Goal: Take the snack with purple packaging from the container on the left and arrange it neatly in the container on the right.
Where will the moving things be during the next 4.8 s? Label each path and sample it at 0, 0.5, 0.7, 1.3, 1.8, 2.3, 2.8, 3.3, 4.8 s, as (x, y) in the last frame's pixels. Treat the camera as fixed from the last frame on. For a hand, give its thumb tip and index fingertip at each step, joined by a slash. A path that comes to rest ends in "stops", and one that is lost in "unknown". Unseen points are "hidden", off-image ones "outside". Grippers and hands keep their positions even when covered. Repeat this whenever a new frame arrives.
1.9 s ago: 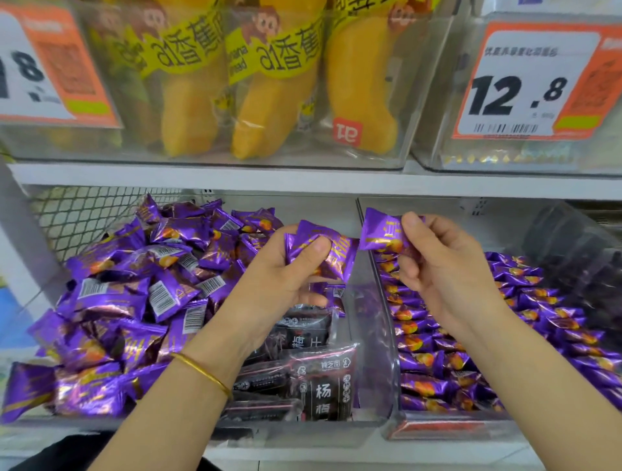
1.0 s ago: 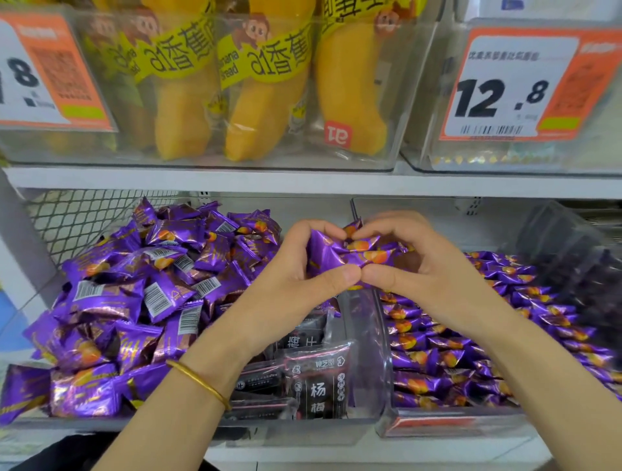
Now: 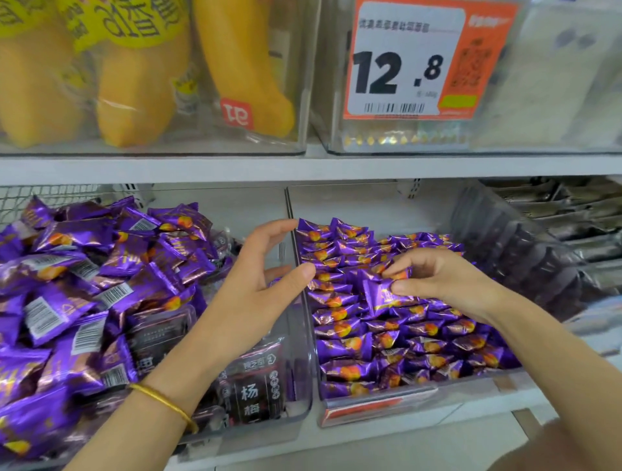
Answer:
purple snack packets: (387, 291) (380, 298) (379, 303) (382, 302) hidden hidden hidden hidden hidden
purple snack packets: hidden hidden hidden hidden hidden (269, 263) (261, 285) (244, 261) (305, 246)
left hand: (318, 266)/(302, 220) (309, 267)/(301, 220) (308, 265)/(299, 218) (259, 283)/(275, 285) (274, 368)/(286, 346) (269, 248)/(260, 256) (279, 278)/(270, 277) (238, 243)/(239, 241) (320, 248)/(312, 221)
right hand: (390, 291)/(384, 278) (382, 300)/(376, 283) (377, 310)/(369, 286) (371, 310)/(366, 277) (346, 270)/(336, 250) (340, 268)/(330, 250) (338, 267)/(328, 246) (325, 263)/(313, 249) (323, 270)/(320, 231)

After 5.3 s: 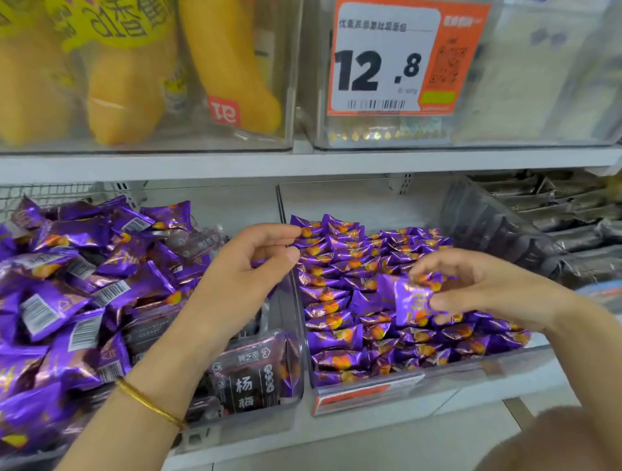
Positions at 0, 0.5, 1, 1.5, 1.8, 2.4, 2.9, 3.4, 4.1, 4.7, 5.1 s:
purple snack packets: (410, 298) (385, 322) (383, 324) (381, 331) (381, 331) hidden hidden hidden hidden hidden hidden
purple snack packets: hidden hidden hidden hidden hidden (264, 280) (254, 256) (312, 249) (404, 335) (397, 354) (393, 348)
left hand: (292, 249)/(304, 228) (289, 250)/(302, 231) (282, 247)/(296, 233) (282, 329)/(282, 335) (271, 343)/(286, 326) (270, 266)/(258, 277) (248, 256)/(239, 259) (307, 262)/(319, 234) (322, 270)/(340, 241) (326, 274)/(338, 246) (325, 272)/(339, 246)
right hand: (425, 316)/(410, 286) (390, 328)/(376, 292) (386, 338)/(380, 288) (372, 285)/(371, 252) (353, 280)/(349, 254) (322, 275)/(317, 249) (326, 269)/(320, 245) (295, 281)/(303, 211) (403, 353)/(399, 320) (408, 356)/(386, 343) (401, 359)/(390, 337)

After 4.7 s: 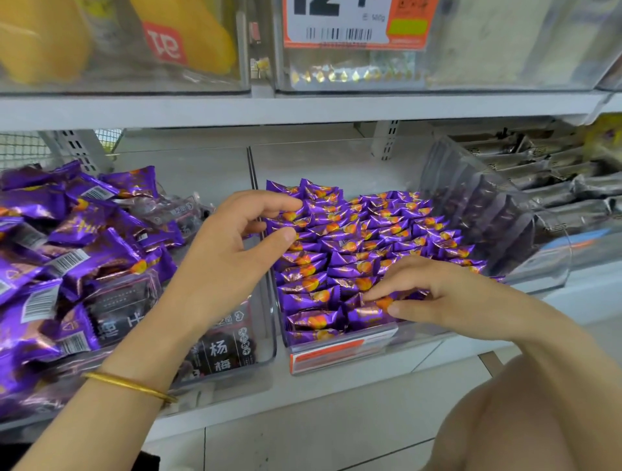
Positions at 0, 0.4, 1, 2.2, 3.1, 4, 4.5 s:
purple snack packets: hidden hidden (235, 229) (249, 220) (320, 192) (359, 195) (349, 196)
left hand: (296, 232)/(308, 202) (294, 230)/(308, 202) (213, 201)/(224, 185) (157, 238)/(154, 223) (225, 193)/(234, 182) (198, 242)/(196, 223) (196, 234)/(188, 231)
right hand: (383, 311)/(361, 301) (376, 316)/(365, 295) (321, 214)/(307, 208) (212, 212)/(214, 196) (318, 211)/(331, 182) (364, 200)/(366, 184) (348, 202)/(361, 181)

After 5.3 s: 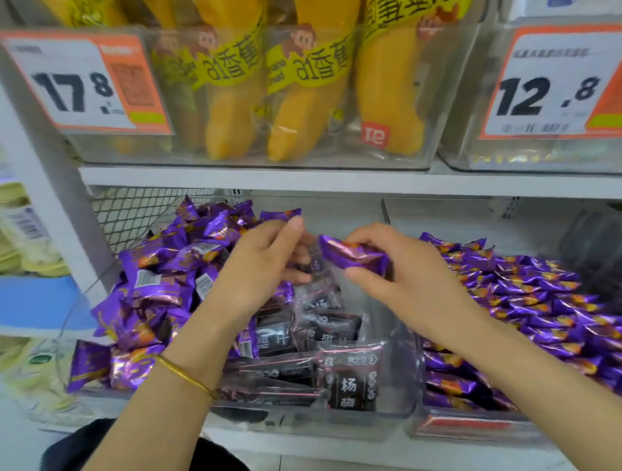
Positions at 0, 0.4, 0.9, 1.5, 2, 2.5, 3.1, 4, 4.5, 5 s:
purple snack packets: (353, 255) (355, 256) (363, 249) (355, 258) (368, 250) (373, 248) (375, 256) (573, 249) (512, 278) (505, 280)
left hand: (304, 223)/(316, 241) (278, 271)/(293, 248) (316, 267)/(327, 257) (281, 269)/(300, 246) (275, 274)/(299, 262) (278, 271)/(296, 261) (334, 234)/(354, 231) (440, 280)/(435, 246) (432, 277)/(440, 257) (433, 271)/(439, 255)
right hand: (340, 270)/(338, 246) (356, 267)/(354, 248) (383, 259)/(372, 242) (369, 272)/(370, 258) (400, 276)/(387, 254) (408, 266)/(386, 244) (397, 274)/(397, 253) (581, 263)/(565, 236) (509, 290)/(499, 270) (495, 291)/(513, 257)

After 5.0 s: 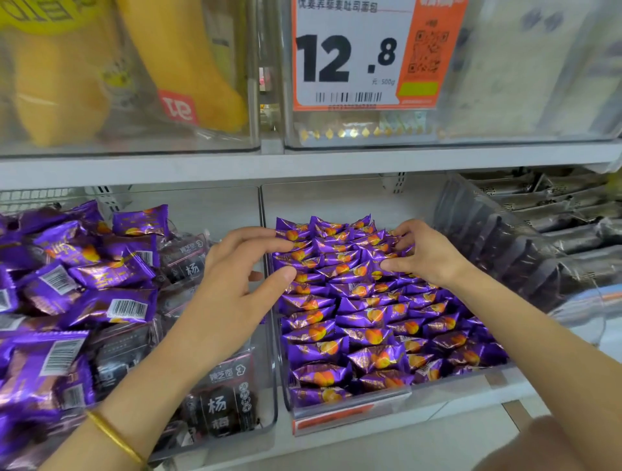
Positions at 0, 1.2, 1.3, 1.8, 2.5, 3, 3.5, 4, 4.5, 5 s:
purple snack packets: hidden (251, 309) (253, 311) (174, 270) (174, 270) (226, 247) (419, 245) (395, 275) stops
left hand: (295, 261)/(302, 243) (227, 304)/(248, 284) (235, 304)/(253, 281) (121, 266)/(130, 243) (148, 261)/(159, 258) (233, 275)/(224, 224) (288, 279)/(284, 223) (280, 275)/(279, 235) (277, 276)/(279, 235) (262, 273)/(266, 238)
right hand: (378, 266)/(393, 232) (269, 260)/(245, 245) (261, 261)/(239, 245) (167, 283)/(177, 263) (190, 282)/(201, 237) (226, 276)/(239, 189) (429, 249)/(422, 227) (398, 282)/(395, 259) (394, 288)/(386, 259) (395, 293)/(393, 248)

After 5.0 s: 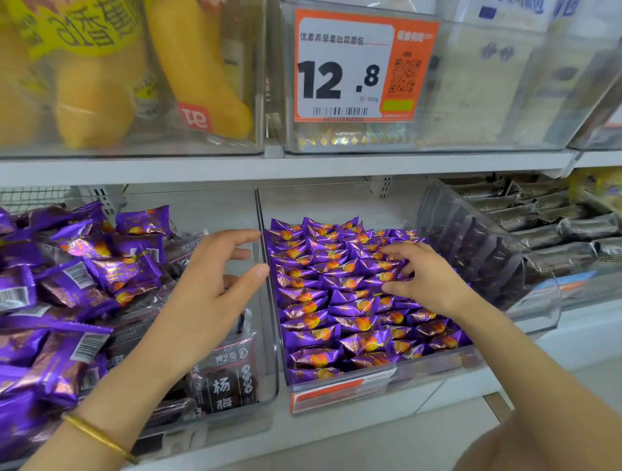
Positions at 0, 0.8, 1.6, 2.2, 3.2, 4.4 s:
purple snack packets: hidden (31, 329) (55, 364) (71, 292) (108, 283) (403, 301)
left hand: (263, 265)/(267, 233) (6, 343)/(39, 312) (46, 392)/(11, 376) (110, 273)/(90, 287) (107, 233)/(117, 255) (308, 264)/(323, 254)
right hand: (382, 287)/(379, 246) (59, 354)/(42, 305) (108, 347)/(88, 324) (117, 299)/(121, 252) (147, 326)/(139, 260) (404, 311)/(394, 284)

